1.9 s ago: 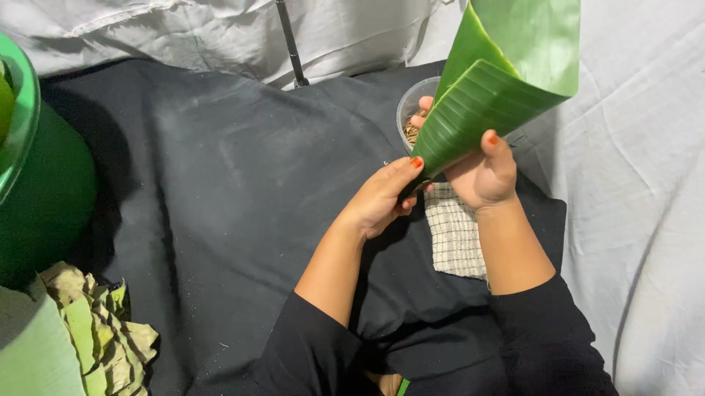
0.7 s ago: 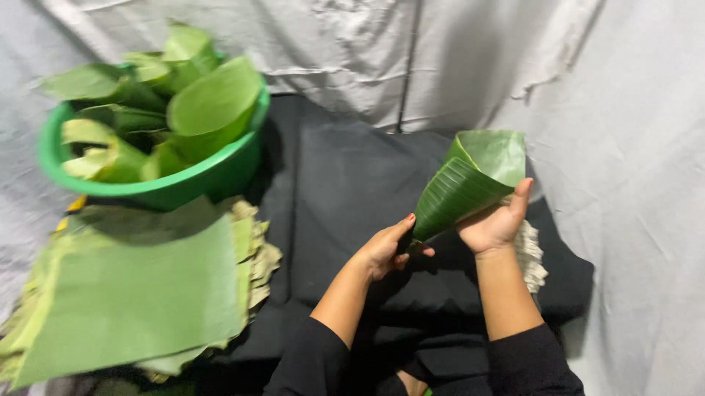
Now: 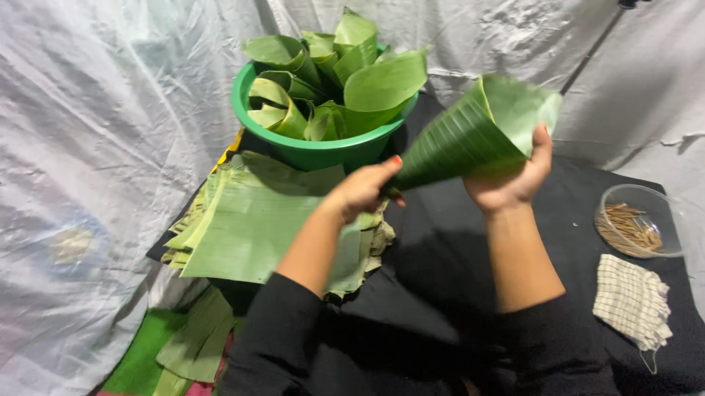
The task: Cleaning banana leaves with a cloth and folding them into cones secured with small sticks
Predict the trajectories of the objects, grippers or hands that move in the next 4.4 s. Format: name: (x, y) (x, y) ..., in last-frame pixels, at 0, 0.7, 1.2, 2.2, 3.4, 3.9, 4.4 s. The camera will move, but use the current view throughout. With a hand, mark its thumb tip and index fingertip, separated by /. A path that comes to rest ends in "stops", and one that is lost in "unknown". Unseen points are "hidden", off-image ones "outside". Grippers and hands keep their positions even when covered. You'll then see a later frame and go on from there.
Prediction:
banana leaf cone: (479, 134) (386, 85) (375, 78) (355, 105) (323, 111) stops
flat banana leaf sheet: (264, 231) (264, 231) (264, 231) (264, 231) (299, 243) (305, 248) (310, 253)
left hand: (395, 159)/(403, 180) (326, 113)/(334, 114) (324, 89)/(339, 82) (324, 101)/(331, 97) (243, 252)/(222, 240) (252, 265)/(225, 250) (247, 268)/(229, 266)
right hand: (546, 125)/(499, 107) (424, 76)/(383, 57) (407, 76)/(372, 59) (389, 102)/(402, 85) (324, 255)/(320, 234) (348, 282)/(345, 268) (375, 274)/(377, 255)

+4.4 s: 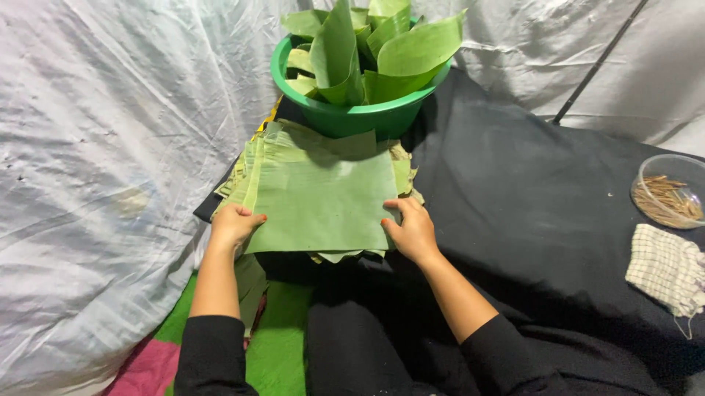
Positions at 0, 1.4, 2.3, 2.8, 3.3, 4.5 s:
flat banana leaf sheet: (323, 204) (459, 187) (526, 218) (533, 221) stops
white checkered cloth: (665, 267) (665, 267) (665, 267) (662, 259) (666, 257) (601, 240)
left hand: (267, 222)/(250, 220) (380, 194)/(384, 175) (457, 215)/(461, 200) (459, 209)/(453, 189) (457, 211)/(458, 196) (457, 217)/(455, 199)
right hand: (382, 224)/(385, 206) (530, 224)/(534, 200) (599, 257)/(601, 235) (634, 264)/(649, 247) (662, 267)/(664, 254) (596, 247)/(587, 236)

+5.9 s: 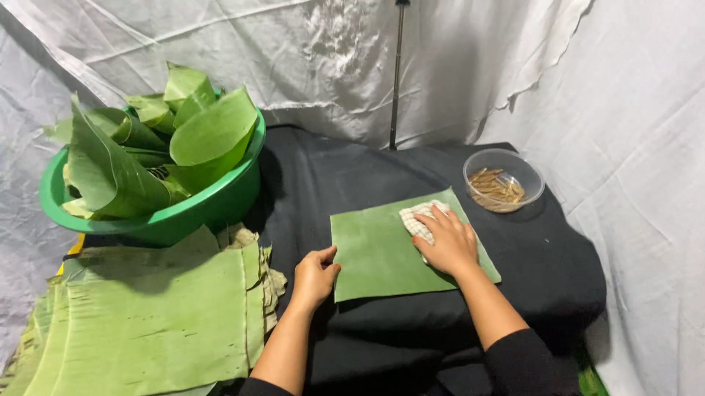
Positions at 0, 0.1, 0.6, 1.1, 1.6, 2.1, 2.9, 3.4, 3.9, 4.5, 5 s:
white checkered cloth: (424, 221) (435, 217) (380, 223) (440, 206) (396, 207) (393, 214) (394, 252) (465, 242) (426, 244) (415, 248) (463, 246)
right hand: (416, 240)/(416, 219) (427, 235)/(426, 215) (374, 242)/(373, 221) (428, 217)/(427, 203) (388, 220)/(384, 205) (382, 229)/(380, 213) (381, 272)/(380, 250) (458, 259)/(453, 241) (420, 263)/(413, 243) (405, 267)/(400, 245) (454, 260)/(452, 241)

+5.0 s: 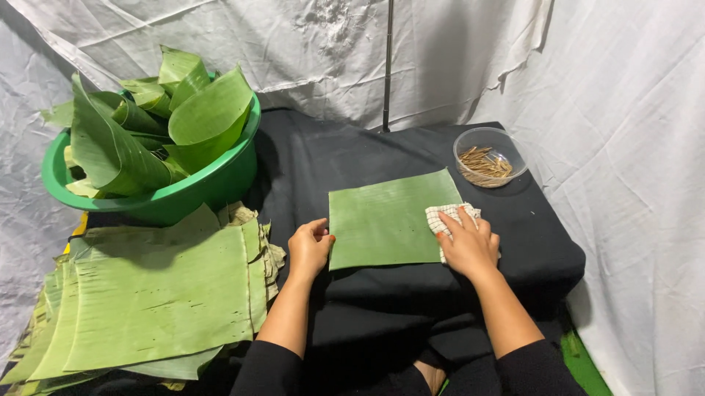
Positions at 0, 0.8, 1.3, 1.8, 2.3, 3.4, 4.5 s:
white checkered cloth: (452, 221) (428, 235) (378, 233) (369, 229) (334, 226) (388, 212) (331, 214)
left hand: (332, 241)/(325, 223) (447, 259)/(441, 234) (413, 256)/(403, 236) (407, 251)/(398, 231) (363, 245)/(356, 225) (421, 235)/(413, 214) (362, 230)/(353, 212)
right hand: (443, 235)/(441, 217) (452, 244)/(450, 226) (460, 242)/(450, 224) stops

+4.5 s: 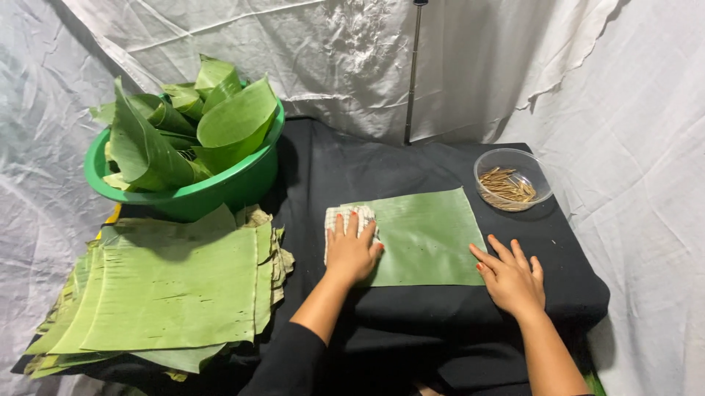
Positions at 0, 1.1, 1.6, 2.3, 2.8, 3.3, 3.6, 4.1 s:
white checkered cloth: (351, 224) (355, 237) (365, 227) (366, 214) (391, 237) (356, 236) (401, 239) (366, 233)
left hand: (380, 243)/(373, 225) (369, 243)/(357, 217) (388, 249)/(378, 225) (388, 231)/(380, 212) (416, 265)/(407, 240) (366, 239)/(367, 232) (432, 268)/(420, 241) (383, 244)/(374, 234)
right hand: (482, 266)/(472, 249) (472, 261)/(464, 245) stops

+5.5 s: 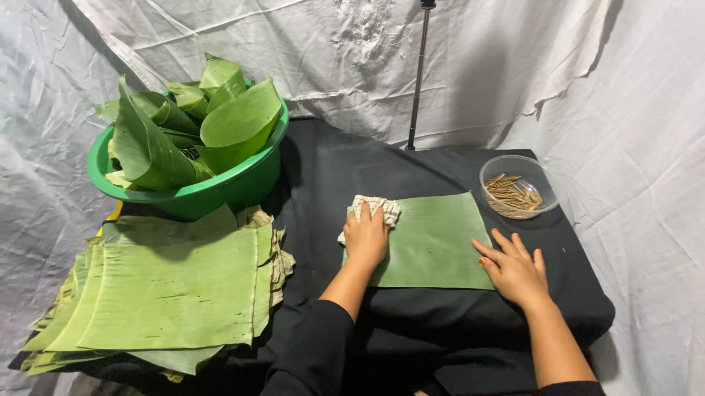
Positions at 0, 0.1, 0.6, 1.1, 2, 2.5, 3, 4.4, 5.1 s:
white checkered cloth: (372, 215) (361, 211) (312, 217) (310, 229) (310, 229) (310, 229) (310, 229) (424, 248) (390, 243)
left hand: (387, 227)/(381, 210) (374, 222)/(367, 205) (342, 231)/(335, 216) (365, 300)/(367, 265) (350, 263)/(362, 253) (337, 221)/(339, 216) (349, 211)/(342, 206) (440, 273)/(425, 241) (429, 255)/(417, 235)
right hand: (483, 260)/(475, 244) (484, 259)/(476, 243) (485, 259)/(477, 244) (486, 260)/(478, 245) (510, 272)/(496, 261) (533, 232)/(534, 238) (475, 242)/(485, 217) (484, 252)/(480, 244) (474, 252)/(471, 238)

